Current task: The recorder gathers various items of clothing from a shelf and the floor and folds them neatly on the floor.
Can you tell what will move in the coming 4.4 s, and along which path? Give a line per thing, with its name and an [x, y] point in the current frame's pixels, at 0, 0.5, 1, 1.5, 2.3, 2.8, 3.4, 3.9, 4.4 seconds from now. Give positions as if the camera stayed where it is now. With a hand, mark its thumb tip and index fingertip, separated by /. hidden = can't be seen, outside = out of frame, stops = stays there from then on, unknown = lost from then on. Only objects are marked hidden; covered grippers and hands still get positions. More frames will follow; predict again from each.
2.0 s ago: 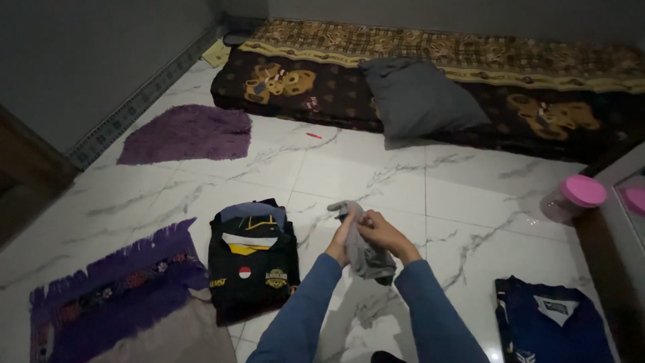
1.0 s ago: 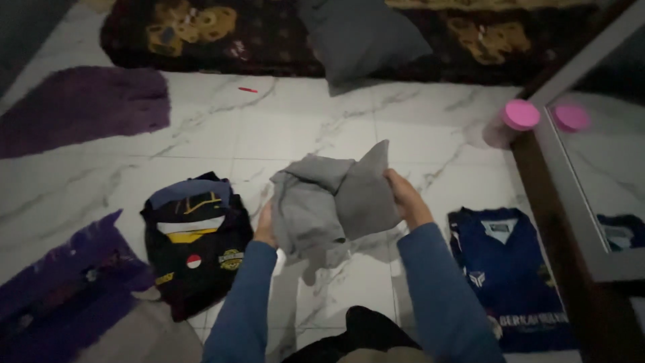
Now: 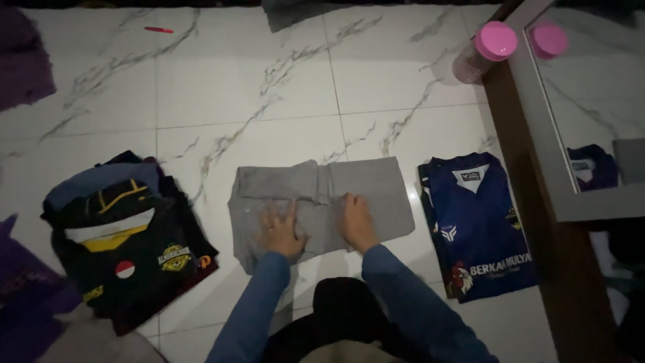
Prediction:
grey T-shirt: [321, 209] [319, 209] [339, 205] [334, 207] [329, 211] [371, 212] [370, 205] [373, 197] [374, 191]
left hand: [309, 234]/[294, 199] [306, 240]/[287, 201] [304, 236]/[285, 199] [307, 234]/[286, 197] [322, 240]/[321, 205] [276, 203]/[263, 187] [275, 207]/[272, 199] [292, 208]/[286, 205] [287, 202]/[280, 195]
right hand: [334, 216]/[344, 199] [413, 183]/[407, 176] [451, 210]/[455, 205] [425, 201]/[431, 206] [453, 182]/[449, 168] [330, 193]/[329, 187] [326, 198]/[327, 187] [328, 206]/[328, 185] [332, 178]/[328, 169]

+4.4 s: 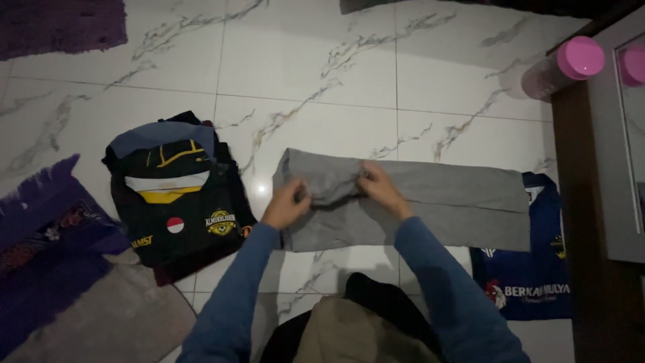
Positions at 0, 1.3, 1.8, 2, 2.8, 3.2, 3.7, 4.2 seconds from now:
grey T-shirt: [401, 202] [400, 205] [399, 208] [400, 205] [393, 203] [360, 220] [322, 225] [341, 222]
left hand: [309, 196]/[303, 187] [310, 187]/[306, 192] [304, 185]/[291, 162] [285, 195]/[282, 190] [287, 226]/[275, 210] [364, 233]/[369, 221] [377, 231]/[403, 217] [378, 223]/[386, 208]
right hand: [359, 179]/[356, 169] [362, 187]/[355, 185] [357, 193]/[353, 170] [363, 187]/[364, 186] [370, 216]/[372, 226] [460, 232]/[454, 231] [462, 201]/[456, 198] [481, 215]/[477, 210]

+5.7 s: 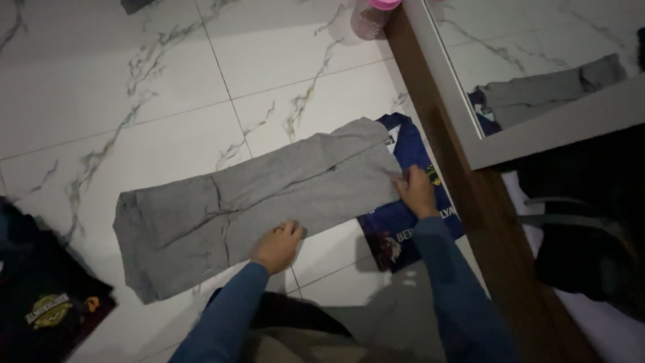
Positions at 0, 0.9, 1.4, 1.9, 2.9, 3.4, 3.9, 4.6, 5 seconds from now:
grey T-shirt: [262, 205] [255, 217] [269, 221] [232, 236] [218, 200] [214, 199] [224, 188] [232, 196] [222, 203]
left hand: [291, 246]/[300, 231] [231, 219]/[229, 210] [280, 214]/[274, 211] [144, 225]/[177, 220] [159, 190]/[152, 194] [143, 202]/[137, 202] [185, 240]/[182, 240] [217, 194]/[205, 175] [210, 200]/[197, 178]
right hand: [393, 178]/[405, 176] [377, 148]/[386, 144] [366, 156]/[368, 157] [201, 244]/[195, 220] [241, 147]/[239, 146] [250, 138]/[252, 135] [271, 175]/[258, 157] [255, 170]/[239, 154] [273, 165]/[280, 139]

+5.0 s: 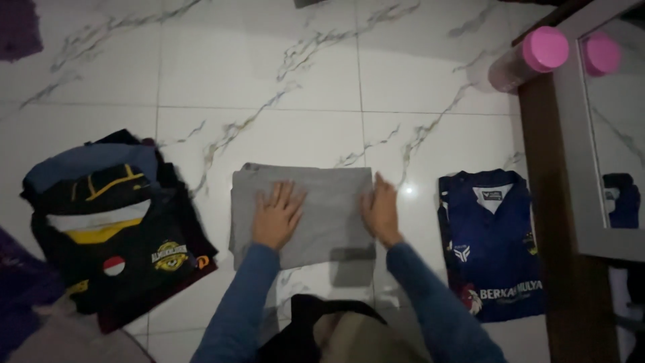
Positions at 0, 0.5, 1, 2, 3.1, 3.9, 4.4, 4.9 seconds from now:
grey T-shirt: [304, 215] [267, 223] [347, 201] [336, 219] [352, 238] [507, 307] [560, 332] [516, 271]
left hand: [295, 208]/[292, 183] [293, 210]/[261, 207] [285, 198]/[297, 192] [263, 177]/[257, 168] [303, 209]/[290, 199] [419, 260]/[405, 251] [456, 231]/[454, 226] [422, 227]/[418, 221]
right hand: [364, 196]/[380, 174] [330, 205]/[331, 206] [362, 275]/[365, 266] [373, 246]/[368, 251] [365, 254]/[358, 254] [478, 329]/[470, 320] [487, 328]/[503, 317] [470, 313]/[464, 306]

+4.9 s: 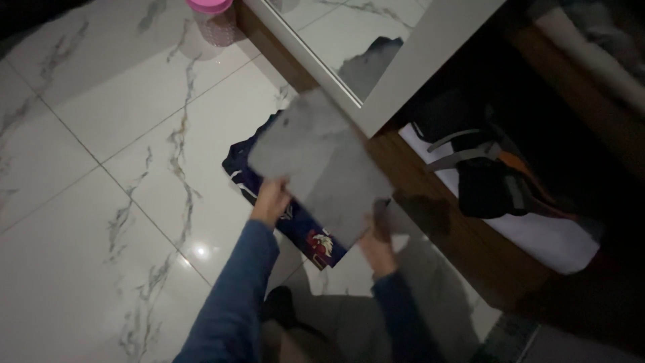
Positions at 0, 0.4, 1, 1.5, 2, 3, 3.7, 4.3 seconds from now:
grey T-shirt: [321, 168] [305, 169] [291, 169] [326, 216] stops
left hand: [285, 175]/[284, 171] [259, 159]/[256, 152] [238, 174]/[235, 165] [213, 216]/[208, 211] outside [214, 259]/[185, 295] [204, 266]/[176, 284] [193, 275]/[163, 298]
right hand: [373, 220]/[369, 217] [346, 229]/[358, 215] [342, 227]/[356, 219] [238, 240]/[228, 229] [209, 304]/[209, 300] [204, 274]/[187, 274] [180, 277]/[166, 250] [184, 277]/[171, 256]

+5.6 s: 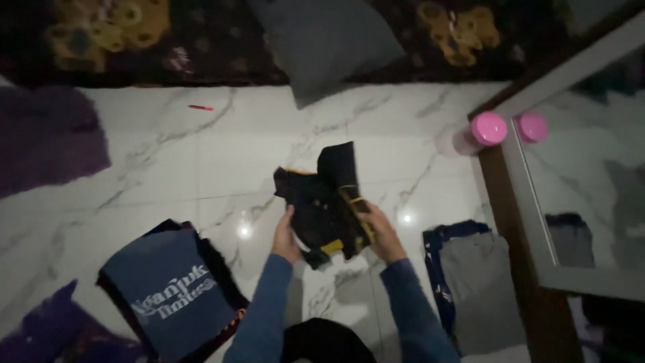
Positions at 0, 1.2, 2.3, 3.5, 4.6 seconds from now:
black and yellow jersey: [322, 210] [302, 190] [310, 197] [298, 195] [316, 185]
left hand: [290, 207]/[304, 202] [294, 218]/[276, 184] [292, 232]/[280, 191] [288, 227]/[273, 187] [282, 228]/[276, 191]
right hand: [363, 215]/[356, 200] [328, 192]/[345, 173] [378, 210]/[383, 194] [385, 197]/[392, 198] [402, 206]/[404, 200]

